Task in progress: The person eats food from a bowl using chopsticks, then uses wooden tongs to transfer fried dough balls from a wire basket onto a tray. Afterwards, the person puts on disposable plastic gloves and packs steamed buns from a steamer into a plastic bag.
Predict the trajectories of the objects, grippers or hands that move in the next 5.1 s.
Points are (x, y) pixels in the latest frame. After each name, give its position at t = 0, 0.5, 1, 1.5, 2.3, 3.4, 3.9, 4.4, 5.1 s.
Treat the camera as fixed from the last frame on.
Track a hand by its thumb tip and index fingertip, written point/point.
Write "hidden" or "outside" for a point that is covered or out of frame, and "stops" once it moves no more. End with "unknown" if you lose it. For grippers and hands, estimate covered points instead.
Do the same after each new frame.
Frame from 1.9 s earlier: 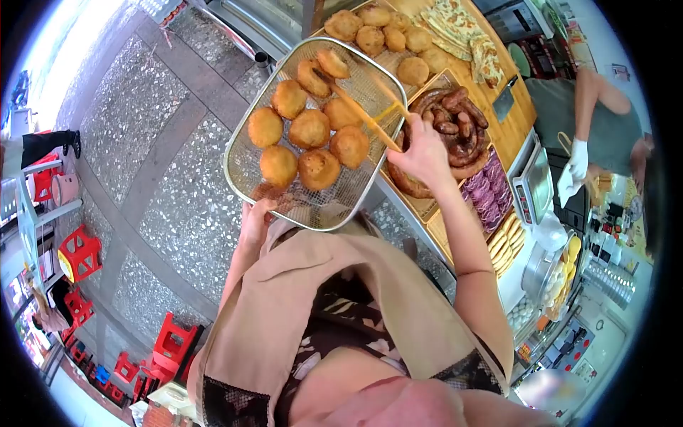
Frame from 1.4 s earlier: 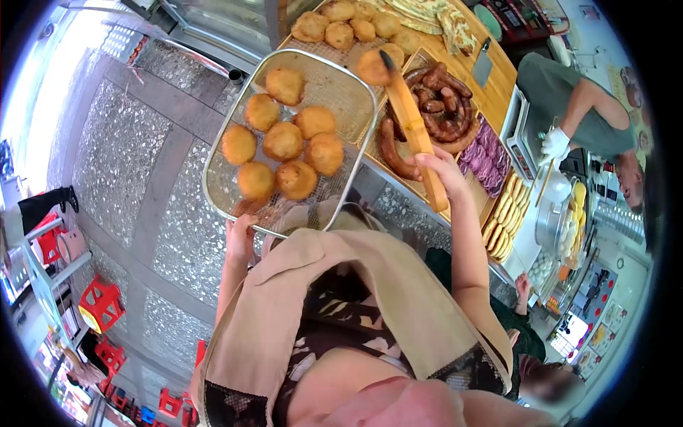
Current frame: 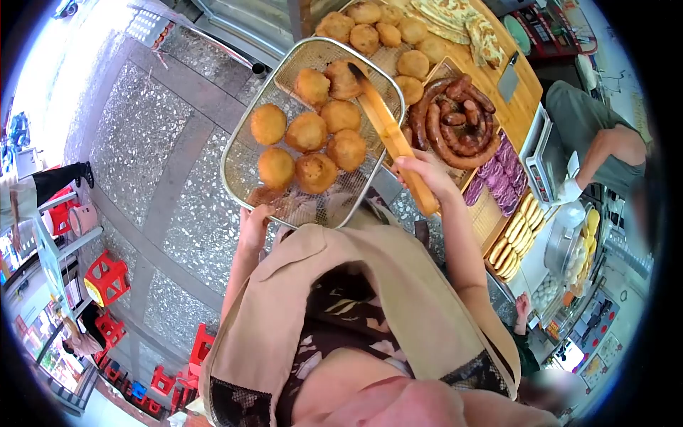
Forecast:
wire mesh basket: (312, 132) (304, 130) (298, 115) (283, 121) (274, 127) (258, 122) (256, 121) (226, 116) (221, 114)
wooden tongs: (391, 133) (428, 119) (342, 113) (347, 145) (390, 187) (405, 136) (324, 198) (284, 202) (330, 117)
fried dough ball: (344, 78) (395, 60) (379, 57) stops
fried dough ball: (312, 86) (306, 75) (323, 68) (343, 83) (378, 87) stops
fried dough ball: (268, 124) (260, 119) (290, 81) (299, 82) (292, 72) (381, 116) stops
fried dough ball: (306, 132) (297, 129) (293, 113) (280, 116) (268, 122) (253, 120) (252, 114) (227, 109) (216, 109)
fried dough ball: (340, 117) (326, 113) (330, 107) (321, 120) (304, 120) (291, 112) (292, 107) (273, 114) (250, 113)
fried dough ball: (347, 149) (340, 141) (327, 133) (301, 145) (298, 150) (281, 144) (282, 137) (228, 145) (325, 57)
fried dough ball: (316, 173) (310, 167) (295, 152) (270, 155) (263, 162) (251, 160) (253, 153) (212, 146) (206, 148)
fried dough ball: (276, 168) (270, 165) (260, 139) (242, 133) (230, 144) (218, 143) (221, 138) (194, 118) (183, 121)
left hand: (270, 208)/(272, 186) (267, 207)/(269, 185) (245, 176)/(255, 161) (217, 165)/(232, 151) (209, 178)/(216, 168) (200, 179)/(211, 165) (203, 176)/(213, 161) (166, 146)/(177, 141) (153, 152)/(167, 137)
right hand: (400, 160)/(396, 161) (428, 145)/(424, 139) (347, 155)/(378, 130) (341, 165)/(338, 166) (404, 198)/(379, 193) (403, 173)/(438, 147) (329, 244)/(366, 202) (280, 244)/(308, 219) (316, 127)/(327, 130)

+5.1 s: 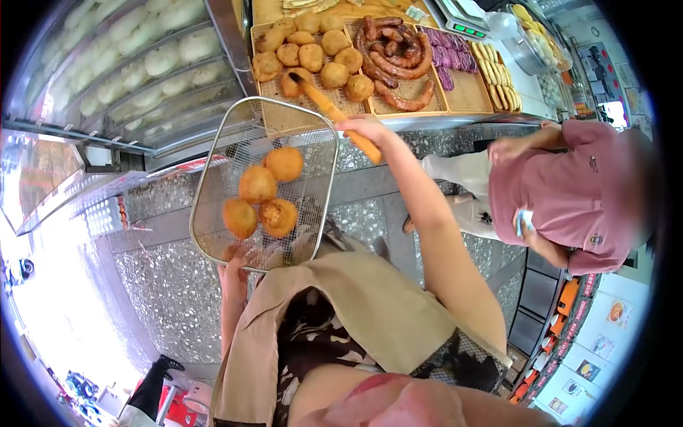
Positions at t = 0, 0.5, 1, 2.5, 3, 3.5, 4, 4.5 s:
wire mesh basket: (265, 184) (276, 177) (284, 177) (259, 187) (272, 184) (260, 192) (260, 189) (251, 193)
wooden tongs: (336, 115) (356, 195) (381, 192) (408, 140) (337, 186) (372, 141) (353, 149) (311, 171)
fried dough ball: (257, 184) (277, 168) (286, 164) (258, 179) (272, 176) (324, 88) (316, 94) (316, 94)
fried dough ball: (284, 163) (310, 148) (323, 156) (343, 107) stops
fried dough ball: (277, 217) (289, 210) (286, 213) (269, 217) (277, 217) (287, 186) (300, 148) (290, 157)
fried dough ball: (240, 217) (253, 203) (253, 194) (234, 211) (245, 200) (252, 178) (270, 131) (258, 138)
left hand: (240, 260)/(237, 241) (248, 246)/(249, 230) (233, 238)/(239, 220) (225, 250)/(230, 237) (227, 243)/(233, 231) (224, 254)/(229, 240) (229, 252)/(233, 240) (223, 259)/(224, 243)
right hand: (337, 127)/(340, 126) (372, 238)/(385, 193) (418, 225)/(418, 171) (433, 166)/(436, 126) (376, 211)/(365, 166) (389, 168)/(398, 139) (372, 184)/(382, 141) (329, 197)/(336, 170)

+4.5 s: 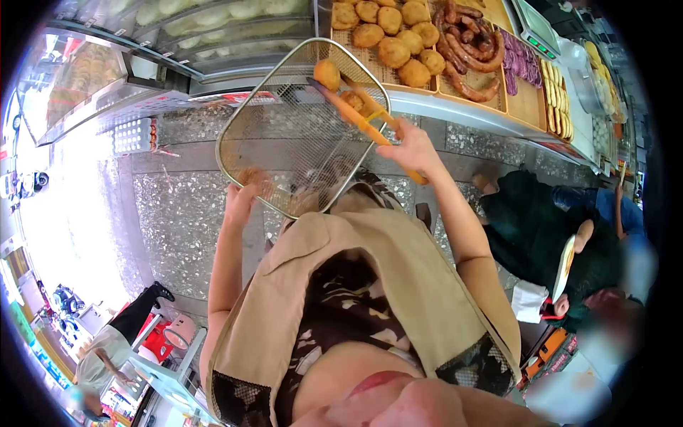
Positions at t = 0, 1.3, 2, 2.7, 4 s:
wire mesh basket: (303, 128) (279, 140) (258, 144) (265, 132) (555, 254)
wooden tongs: (371, 123) (369, 142) (397, 116) (407, 139) (564, 336)
fried dough ball: (353, 104) (314, 108) (360, 62) (362, 65) hidden
fried dough ball: (327, 76) (339, 49) (339, 49) (339, 49) hidden
left hand: (256, 188)/(260, 172) (239, 204)/(243, 186) (229, 210)/(234, 195) (224, 206)/(229, 186) (554, 238)/(553, 237)
right hand: (383, 152)/(396, 129) (386, 170)/(393, 143) (410, 123)/(393, 133) (432, 147)/(393, 158) (555, 345)/(568, 329)

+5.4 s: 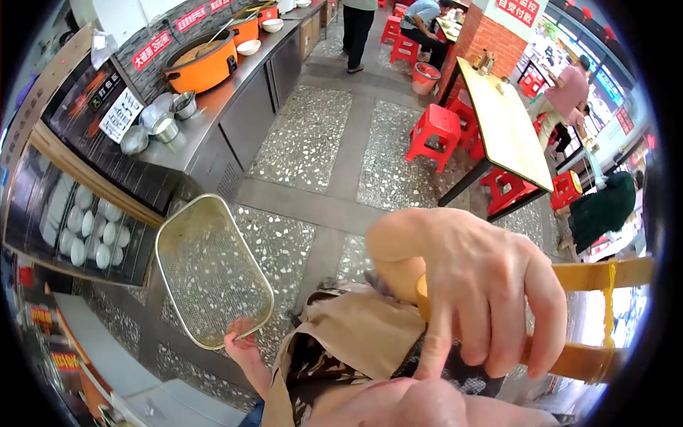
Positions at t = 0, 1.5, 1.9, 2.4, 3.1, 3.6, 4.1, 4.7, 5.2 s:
wire mesh basket: (213, 271) (105, 209) (99, 203) (97, 211) (86, 287) (85, 318) (86, 335) (67, 321) (61, 302)
wooden tongs: (576, 315) (18, 184) (25, 160) (40, 152) (56, 248) (65, 276) (66, 298) (47, 301) (37, 282)
left hand: (232, 333)/(232, 321) (96, 248)/(98, 241) (92, 239)/(96, 235) (92, 243)/(96, 240) (85, 297)/(90, 294) (85, 310)/(89, 307) (98, 351)/(99, 349) (78, 339)/(79, 336) (65, 317)/(68, 317)
right hand: (543, 328)/(534, 364) (22, 192)/(19, 191) (29, 169)/(25, 169) (42, 155)/(38, 169) (61, 258)/(64, 250) (69, 285)/(71, 270) (69, 300)/(71, 289) (50, 303)/(52, 301) (38, 289)/(42, 284)

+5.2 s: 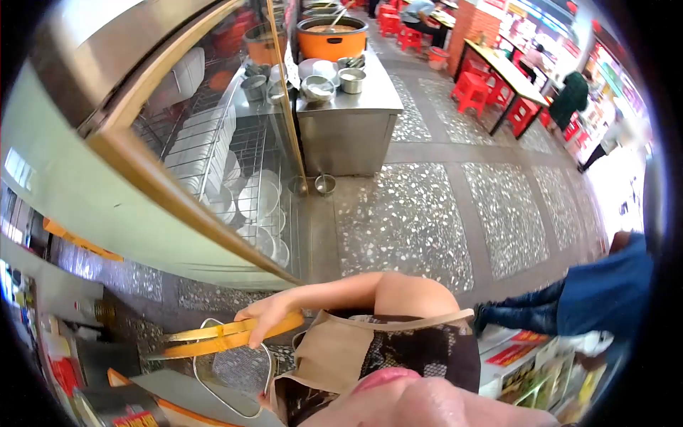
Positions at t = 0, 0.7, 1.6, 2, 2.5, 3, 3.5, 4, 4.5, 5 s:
wire mesh basket: (233, 368) (125, 323) (50, 279) (46, 244) (38, 237) (38, 207) (50, 187) (73, 180) (34, 198) hidden
wooden tongs: (226, 337) (107, 317) (42, 267) (44, 234) (37, 231) (39, 202) (50, 188) (73, 180) (33, 198) hidden
left hand: (259, 390)/(267, 384) (145, 350)/(152, 347) (74, 300)/(77, 300) (62, 261)/(66, 261) (52, 251)/(55, 253) (44, 225)/(46, 225) (56, 203)/(58, 203) (75, 182)/(78, 185) (37, 239)/(37, 241) (40, 269)/(40, 275)
right hand: (256, 348)/(241, 333) (126, 330)/(135, 318) (57, 272)/(62, 274) (53, 238)/(59, 237) (45, 234)/(49, 234) (44, 209)/(48, 206) (54, 196)/(59, 193) (52, 207)/(55, 209) (34, 229)/(38, 235) (37, 263)/(42, 263)

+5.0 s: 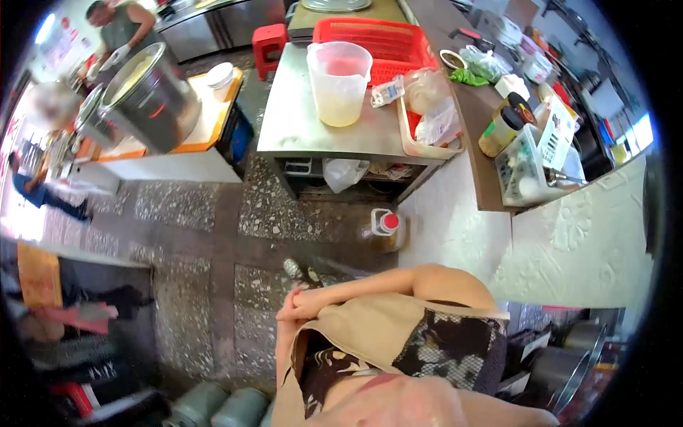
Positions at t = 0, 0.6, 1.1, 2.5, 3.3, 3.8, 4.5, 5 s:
clear plastic glove: hidden hidden hidden (279, 21) outside outside (172, 7) (152, 14)
clear plastic glove: hidden hidden hidden hidden (232, 2) outside (170, 11) (148, 19)
left hand: (304, 302)/(301, 284) (220, 202)/(226, 205) (198, 137)/(202, 142) (275, 23)/(277, 25) (228, 2)/(228, 5) outside (166, 8)/(169, 8) (144, 19)/(145, 19)
right hand: (280, 316)/(297, 321) (281, 156)/(282, 154) (222, 101)/(224, 102) outside outside outside (176, 3)/(176, 4) (155, 10)/(155, 12)

